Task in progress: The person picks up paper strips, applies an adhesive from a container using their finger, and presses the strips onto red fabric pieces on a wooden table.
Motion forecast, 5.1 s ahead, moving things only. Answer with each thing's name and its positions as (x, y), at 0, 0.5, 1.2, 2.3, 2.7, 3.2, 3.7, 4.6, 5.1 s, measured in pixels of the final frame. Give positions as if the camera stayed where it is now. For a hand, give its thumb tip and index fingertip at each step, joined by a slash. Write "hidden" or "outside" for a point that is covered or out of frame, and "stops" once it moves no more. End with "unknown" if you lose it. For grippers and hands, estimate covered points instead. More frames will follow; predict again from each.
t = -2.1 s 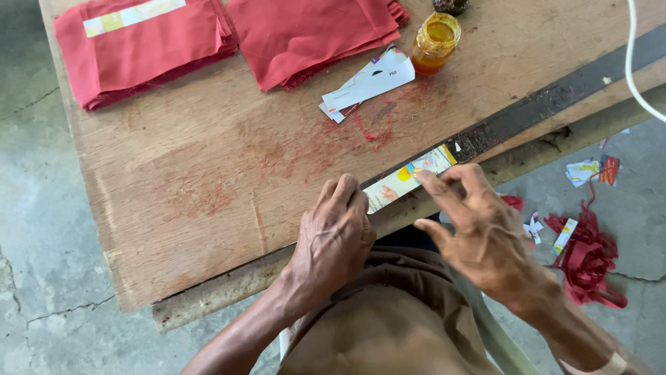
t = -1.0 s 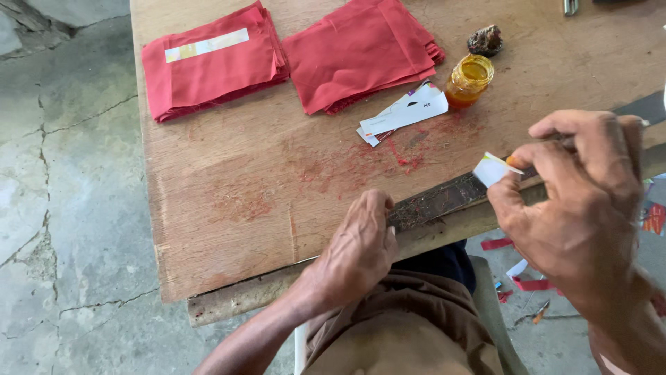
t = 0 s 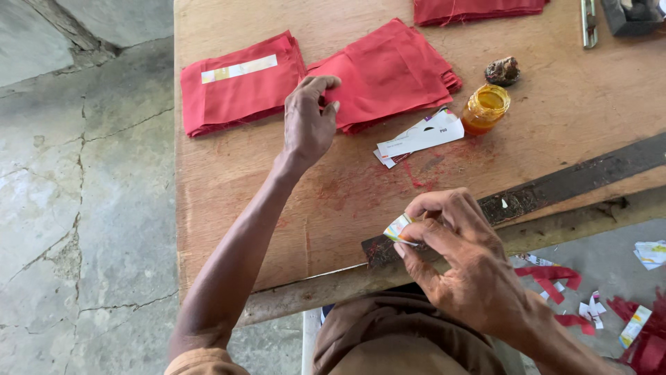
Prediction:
white paper strip with green and blue corner: (401, 229) (447, 231) (416, 210) (300, 175) (300, 189) (297, 192) stops
red fabric piece: (377, 75) (345, 155) (309, 217) stops
left hand: (336, 104)/(335, 81) (305, 199)/(279, 151) (245, 270)/(223, 230) (246, 205)/(242, 208) (258, 211)/(253, 216) (256, 210)/(251, 216) (257, 209)/(227, 195) (243, 213)/(183, 188) (246, 217)/(189, 189)
right hand: (401, 250)/(405, 238) (456, 237)/(465, 221) (429, 211)/(431, 194) (350, 158)/(354, 153) (339, 175)/(346, 168) (334, 177)/(342, 170) (367, 134)/(359, 114) (359, 173)/(340, 150) (358, 182)/(340, 147)

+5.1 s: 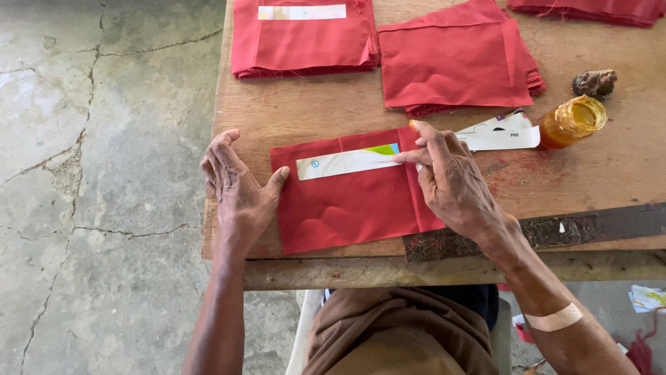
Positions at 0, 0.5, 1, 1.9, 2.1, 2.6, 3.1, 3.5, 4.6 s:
white paper strip with green and blue corner: (349, 161) (353, 161) (350, 161) (341, 167) (340, 166) (353, 162) (332, 151) (339, 121) (409, 86)
red fabric piece: (356, 195) (376, 192) (353, 194) (343, 197) (341, 195) (362, 198) (344, 184) (331, 144) (420, 116)
left hand: (287, 175)/(237, 132) (303, 168)/(254, 123) (307, 167)/(261, 124) (312, 199)/(288, 153) (319, 201)/(289, 156) (303, 168)/(285, 114) (314, 157)/(266, 79) (273, 125)/(201, 60) (327, 110)/(310, 45)
right hand: (418, 165)/(413, 123) (317, 199)/(323, 140) (394, 187)/(418, 129) (356, 190)/(356, 138) (346, 195)/(350, 147) (371, 177)/(364, 101) (327, 164)/(316, 79) (401, 121)/(400, 39) (491, 63)/outside

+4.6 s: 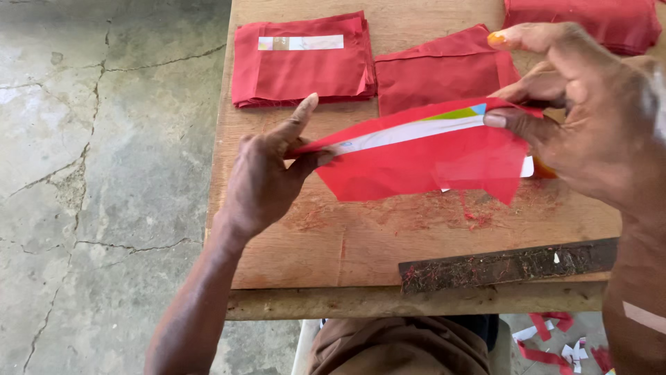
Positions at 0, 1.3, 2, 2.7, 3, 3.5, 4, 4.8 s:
white paper strip with green and blue corner: (406, 130) (318, 42) stops
red fabric piece: (416, 156) (314, 62) stops
white and pale blue paper strip marked P50: (487, 176) (487, 176) (500, 160) (479, 155) (458, 149) (464, 149) (480, 172) (503, 270)
jar of amber adhesive: (543, 167) (543, 167) (573, 145) (565, 150) (568, 157) stops
left hand: (326, 148)/(310, 88) (244, 42)/outside (448, 157)/(448, 151) (436, 164)/(431, 149) (417, 159)/(412, 148) (426, 156)/(422, 139) (434, 181)/(434, 173) (458, 274)/(464, 262)
right hand: (484, 111)/(502, 40) (376, 60)/(369, 11) (518, 161)/(596, 87) (519, 168)/(596, 101) (526, 185)/(574, 112) (540, 189)/(539, 149) (562, 175)/(577, 147) (502, 333)/(540, 261)

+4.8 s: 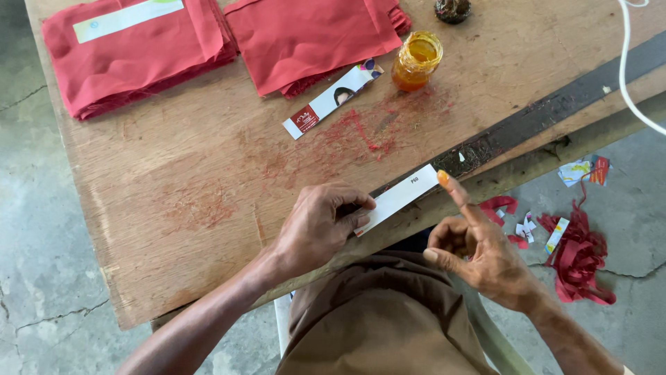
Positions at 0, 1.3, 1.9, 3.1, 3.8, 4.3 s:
left hand: (367, 217)/(371, 203) (339, 202)/(347, 198) (341, 204)/(348, 197) (316, 233)/(319, 219) (311, 231)/(316, 220) (318, 228)/(319, 220)
right hand: (427, 256)/(443, 175) (378, 284)/(365, 217) (431, 244)/(442, 167) (401, 268)/(361, 223) (424, 108)/(421, 59) (405, 73)/outside

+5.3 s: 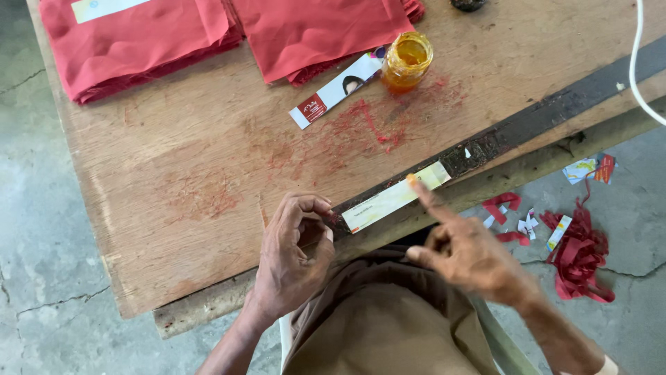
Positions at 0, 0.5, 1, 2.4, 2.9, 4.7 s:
white and pale blue paper strip marked P50: (396, 197) (398, 199) (397, 194) (422, 190) (423, 189) (466, 141)
red fabric piece: (323, 28) (323, 28) (323, 28) (323, 28) (323, 28) (208, 136)
left hand: (325, 234)/(324, 211) (324, 235)/(325, 215) (323, 236)/(325, 214) (360, 249)/(360, 224) (355, 245)/(355, 221) (98, 72)/(71, 41)
right hand: (412, 258)/(420, 178) (418, 252)/(426, 186) (395, 264)/(361, 221) (371, 235)/(374, 209) (433, 189)/(438, 181) (494, 144)/(514, 139)

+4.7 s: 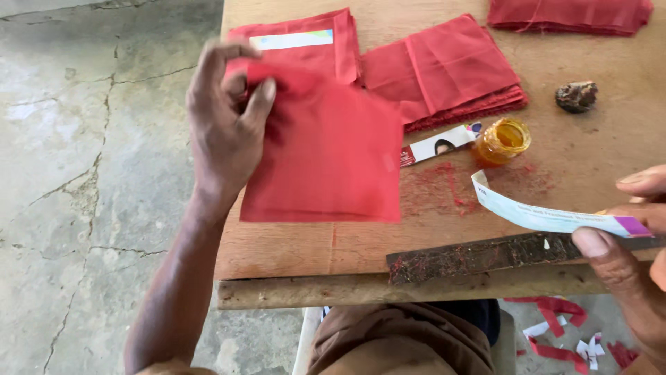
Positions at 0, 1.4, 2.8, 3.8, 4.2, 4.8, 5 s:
white and pale blue paper strip marked P50: (557, 218) (462, 191) (306, 141) (305, 165) stops
red fabric piece: (321, 146) (305, 194) (305, 194) (312, 197) stops
left hand: (265, 79)/(260, 54) (344, 224)/(391, 208) (253, 165)/(249, 166) (266, 183)/(252, 178) (219, 168)/(190, 152) (247, 184)/(192, 156) (246, 185)/(190, 154)
right hand: (581, 229)/(605, 230) (507, 204)/(501, 187) (355, 132)/(360, 129) (340, 156)/(349, 154) (398, 104)/(384, 77) (367, 159)/(337, 122) (369, 155)/(340, 112)

